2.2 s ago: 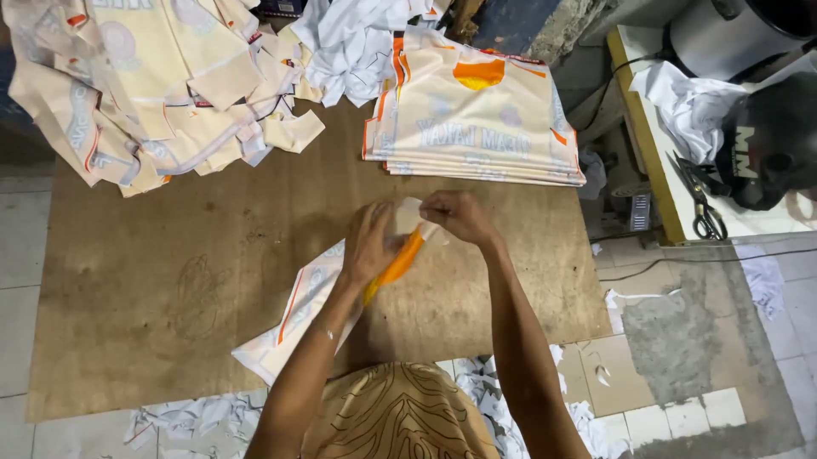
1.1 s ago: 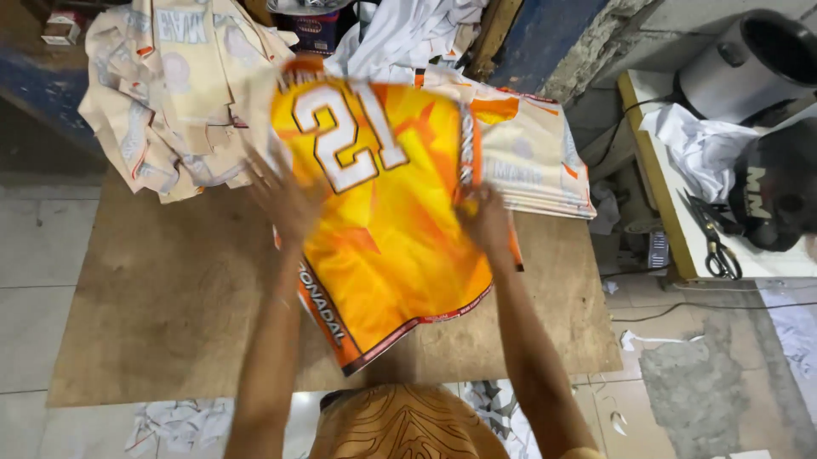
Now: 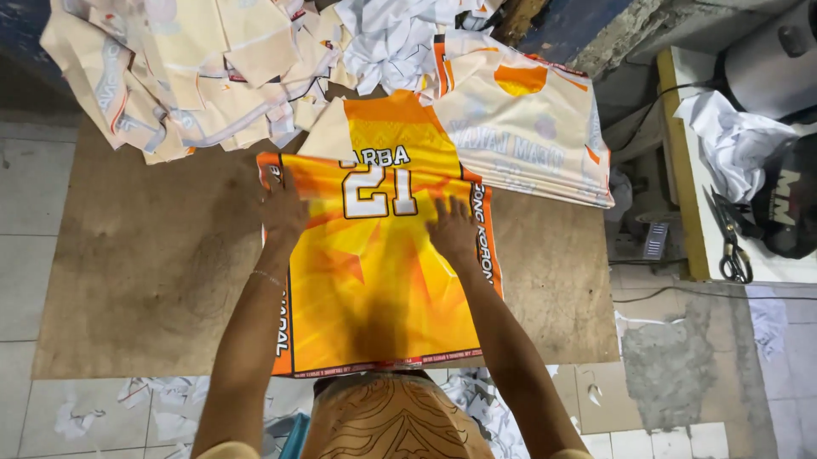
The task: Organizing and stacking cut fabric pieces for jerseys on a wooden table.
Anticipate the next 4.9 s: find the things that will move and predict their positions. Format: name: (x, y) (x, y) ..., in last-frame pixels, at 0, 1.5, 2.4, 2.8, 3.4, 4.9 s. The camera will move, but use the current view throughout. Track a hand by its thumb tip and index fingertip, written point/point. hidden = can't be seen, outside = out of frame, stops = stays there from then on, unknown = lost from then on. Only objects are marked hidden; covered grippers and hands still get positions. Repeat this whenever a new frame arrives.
orange jersey back panel, number 21: (380, 249) (381, 229) stops
Team Lakay jersey front panel, number 21: hidden outside (241, 185) (279, 274) (524, 241) (390, 238)
left hand: (306, 202)/(282, 166) (174, 31)/(152, 12) (266, 204)/(280, 187) (222, 243)/(222, 178) (313, 74)/(356, 63) (318, 378)/(306, 355)
right hand: (428, 222)/(436, 198) (387, 238)/(399, 221) (346, 316)/(351, 263) (431, 193)/(415, 176) (734, 432)/(703, 441) (494, 317)/(504, 328)

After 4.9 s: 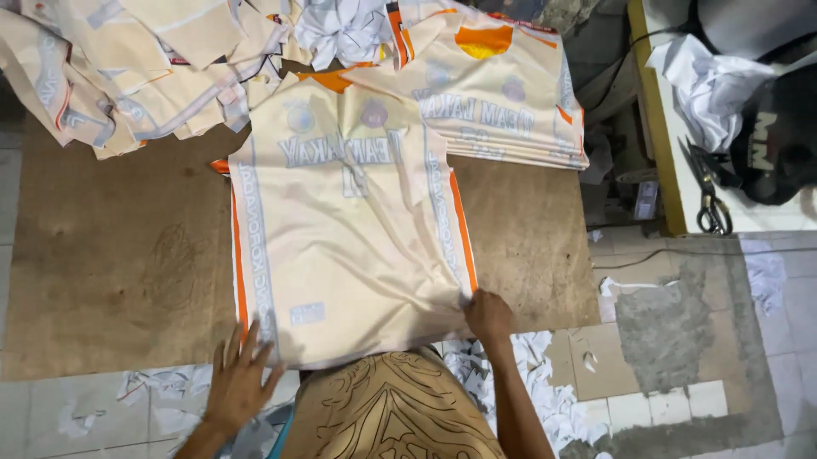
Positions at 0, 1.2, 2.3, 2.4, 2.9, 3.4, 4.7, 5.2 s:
orange jersey back panel, number 21: (329, 80) (343, 154) hidden hidden hidden (483, 12) (467, 24) (467, 24)
Team Lakay jersey front panel, number 21: (351, 223) (355, 264) outside outside outside (525, 32) (468, 57) (468, 57)
Team Lakay jersey front panel, number 07: hidden hidden hidden hidden hidden hidden outside (42, 168)
left hand: (283, 367)/(272, 346) (239, 241)/(207, 220) outside outside outside (371, 58)/(353, 43) (292, 138)/(297, 128) (275, 157)/(282, 164)
right hand: (463, 296)/(475, 307) (463, 184)/(476, 171) (794, 24)/outside outside outside (617, 95)/(624, 91) (331, 193)/(332, 196) (475, 97)/(471, 92)

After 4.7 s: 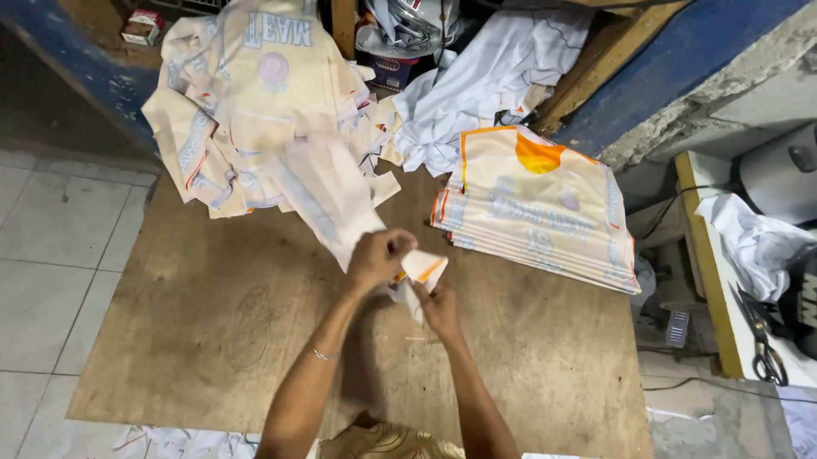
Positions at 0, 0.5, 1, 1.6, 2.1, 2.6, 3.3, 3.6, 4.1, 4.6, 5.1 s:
Team Lakay jersey front panel, number 07: (345, 210) (432, 278) (456, 282) (459, 306) (467, 313) (482, 302) stops
Team Lakay jersey front panel, number 19: (274, 70) (274, 70) (274, 70) (274, 70) (306, 80) (304, 71) (537, 353) (502, 321) (293, 331) (246, 310) (246, 310)
orange jersey back panel, number 19: hidden hidden hidden hidden hidden hidden (305, 68) (305, 68) (305, 68) (305, 68) (283, 58)
left hand: (413, 244)/(417, 235) (420, 269)/(420, 273) (375, 161)/(374, 177) (403, 311)/(392, 271) (327, 162)/(315, 150) (298, 152)/(301, 143) (364, 186)/(384, 179) (367, 179)/(381, 161) (209, 347)/(206, 350) (315, 204)/(288, 216) (290, 125)/(301, 97)
right hand: (416, 284)/(416, 287) (590, 245)/(585, 239) (708, 265)/(647, 252) (490, 350)/(510, 318) (506, 357)/(517, 334) (443, 308)/(450, 289) (640, 289)/(635, 268) (590, 286)/(589, 274) (440, 321)/(440, 323) (431, 355)/(445, 322) (421, 366)/(439, 329)

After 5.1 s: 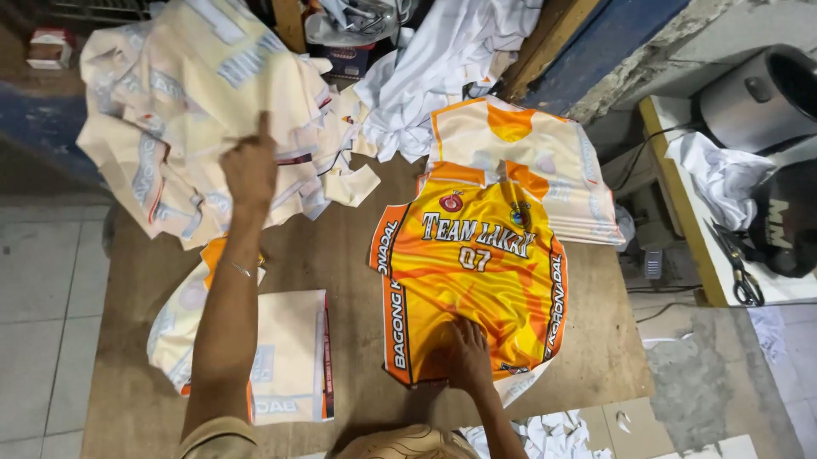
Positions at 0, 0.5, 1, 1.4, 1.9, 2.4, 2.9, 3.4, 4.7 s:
orange jersey back panel, number 19: (236, 77) (336, 255) (453, 335) (560, 411) (474, 278) (447, 292) (489, 288) (583, 226) (488, 252)
left hand: (256, 145)/(262, 113) (416, 308)/(435, 288) (417, 237)/(433, 243) (534, 310)/(534, 296) (456, 208)/(446, 173) (389, 320)/(360, 296) (379, 331)/(371, 321) unknown
right hand: (437, 360)/(448, 322) (408, 350)/(426, 296) (595, 299)/(596, 297) (504, 373)/(492, 339) (550, 248)/(553, 224) (495, 324)/(510, 315) (561, 301)/(559, 300) outside (560, 337)/(567, 321)

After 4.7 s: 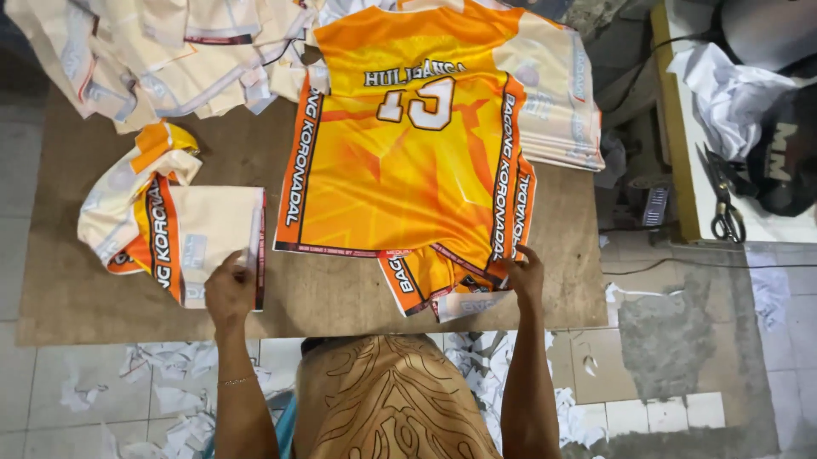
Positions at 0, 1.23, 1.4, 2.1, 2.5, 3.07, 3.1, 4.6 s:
Team Lakay jersey front panel, number 19: (172, 229) (409, 138) (453, 17) (421, 98) (416, 125) (426, 147) (424, 148) (342, 237)
orange jersey back panel, number 19: (408, 140) (404, 201) (404, 201) (404, 201) (404, 201) (347, 266) (351, 275) (236, 165)
right hand: (503, 258)/(515, 244) (655, 52)/(661, 50) (732, 52)/(713, 42) (517, 207)/(525, 194) (488, 232)/(496, 216) (344, 251)/(334, 228) (348, 260)/(337, 242) (397, 168)/(413, 177)

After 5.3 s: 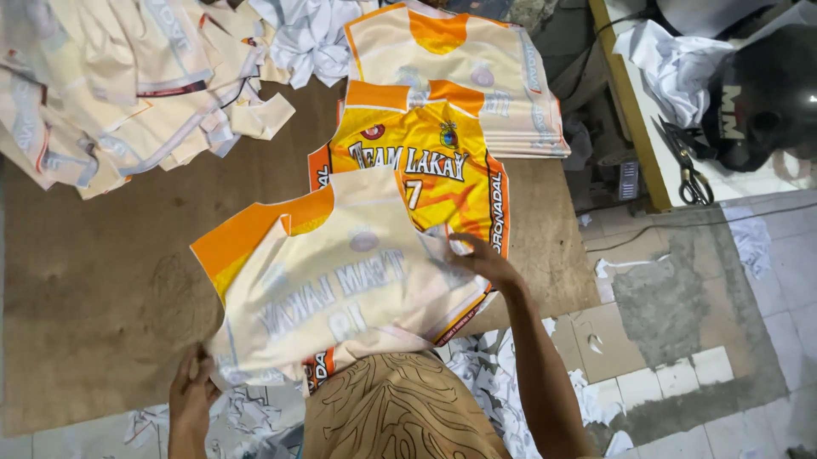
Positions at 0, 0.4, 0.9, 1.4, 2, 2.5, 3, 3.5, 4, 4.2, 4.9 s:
Team Lakay jersey front panel, number 07: (421, 172) (421, 172) (421, 172) (421, 172) (421, 172) (432, 193) (359, 257) (335, 240) (352, 256) stops
Team Lakay jersey front panel, number 19: (345, 287) (351, 286) (391, 288) (463, 137) (458, 68) (454, 80) (454, 80) (454, 80) (454, 80) (454, 80) hidden
orange jersey back panel, number 19: (243, 242) (276, 262) (538, 237) (551, 213) outside hidden hidden hidden hidden hidden hidden
orange and cream jersey panel: hidden hidden hidden hidden hidden hidden (144, 41) (144, 41) (124, 4) (193, 135) (310, 105)
left hand: (208, 358)/(194, 344) (183, 322)/(149, 298) (137, 284)/(76, 189) outside (359, 120)/(338, 98) (370, 258)/(341, 222) (324, 314)/(307, 271) (251, 159)/(233, 151) (161, 90)/(166, 83) (243, 111)/(245, 100) outside
right hand: (447, 259)/(447, 239) (462, 237)/(453, 217) (668, 241)/(696, 172) (676, 39)/(690, 19) (575, 111)/(587, 105) (449, 240)/(467, 209) (417, 265)/(424, 227) (363, 219)/(387, 192) (360, 239)/(373, 217) (283, 213)/(299, 165) (483, 87)/(464, 60)

